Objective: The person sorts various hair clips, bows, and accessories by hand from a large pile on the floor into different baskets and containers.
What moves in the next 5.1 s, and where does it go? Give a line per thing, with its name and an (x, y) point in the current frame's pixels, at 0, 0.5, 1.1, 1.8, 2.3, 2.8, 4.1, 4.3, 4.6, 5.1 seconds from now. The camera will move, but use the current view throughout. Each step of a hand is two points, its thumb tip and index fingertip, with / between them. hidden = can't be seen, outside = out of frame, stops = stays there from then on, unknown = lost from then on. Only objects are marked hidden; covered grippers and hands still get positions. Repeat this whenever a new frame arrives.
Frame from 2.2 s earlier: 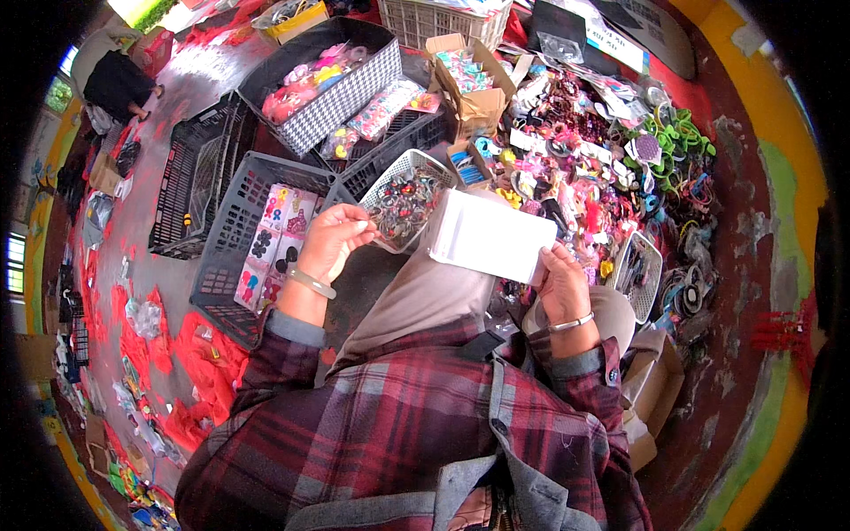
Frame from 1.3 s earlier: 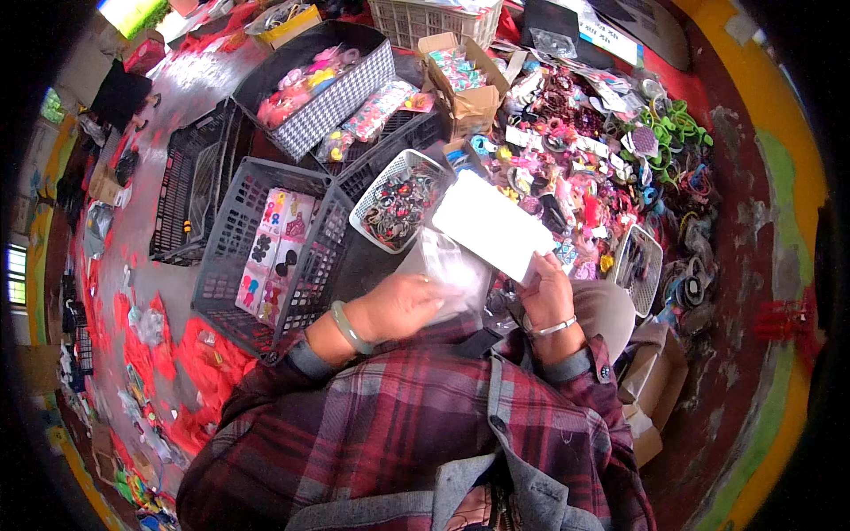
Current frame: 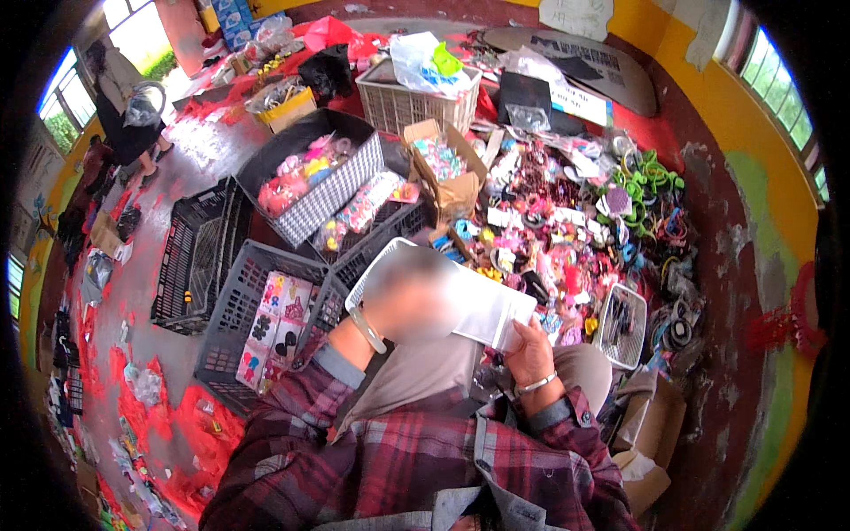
stack of clear plastic bags: (483, 305) (500, 311) (447, 261) (420, 199) (400, 207) (412, 220) (406, 227) (400, 227) (397, 229) (400, 237)
single clear plastic bag: hidden hidden (396, 313) (389, 280) (383, 279) (409, 303) (390, 289) (393, 293) (395, 302) (381, 303)
left hand: (444, 311)/(450, 295) (460, 316)/(462, 311) (402, 265)/(407, 270) (366, 225)/(377, 224) (341, 216)/(368, 214) (392, 241)/(411, 243) (364, 231)/(396, 233) (379, 236)/(399, 235) (393, 244)/(408, 249) (361, 255)/(373, 253)
right hand: (516, 322)/(512, 300) (537, 331)/(520, 305) (499, 271)/(486, 261) (459, 227)/(464, 215) (443, 234)/(447, 225) (450, 253)/(451, 243) (445, 255)/(448, 237) (441, 257)/(444, 236) stops

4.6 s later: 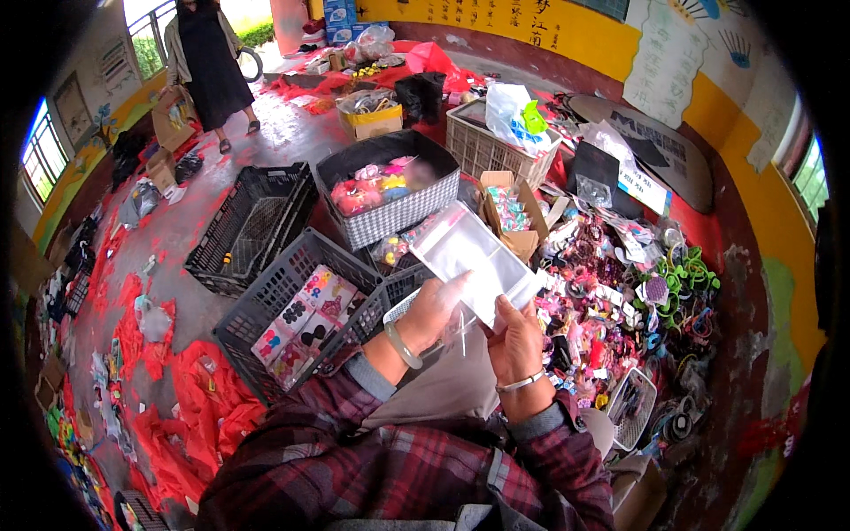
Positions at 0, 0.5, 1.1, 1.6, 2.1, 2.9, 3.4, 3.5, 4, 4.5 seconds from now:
stack of clear plastic bags: (474, 263) (473, 270) (441, 291) (422, 281) (442, 267) (445, 265) (431, 264) (434, 266) (421, 273) (426, 263)
left hand: (469, 275)/(479, 283) (436, 276)/(445, 278) (424, 298)/(435, 302) (413, 290)/(420, 291) (436, 276)/(443, 277) (440, 271)/(452, 271) (428, 269)/(437, 266) (431, 271)/(439, 269) (420, 281)/(427, 281) (423, 269)/(431, 266)
right hand: (503, 298)/(508, 281) (503, 302)/(508, 287) (501, 318)/(502, 301) (563, 347)/(558, 342) (554, 351)/(547, 347) stops

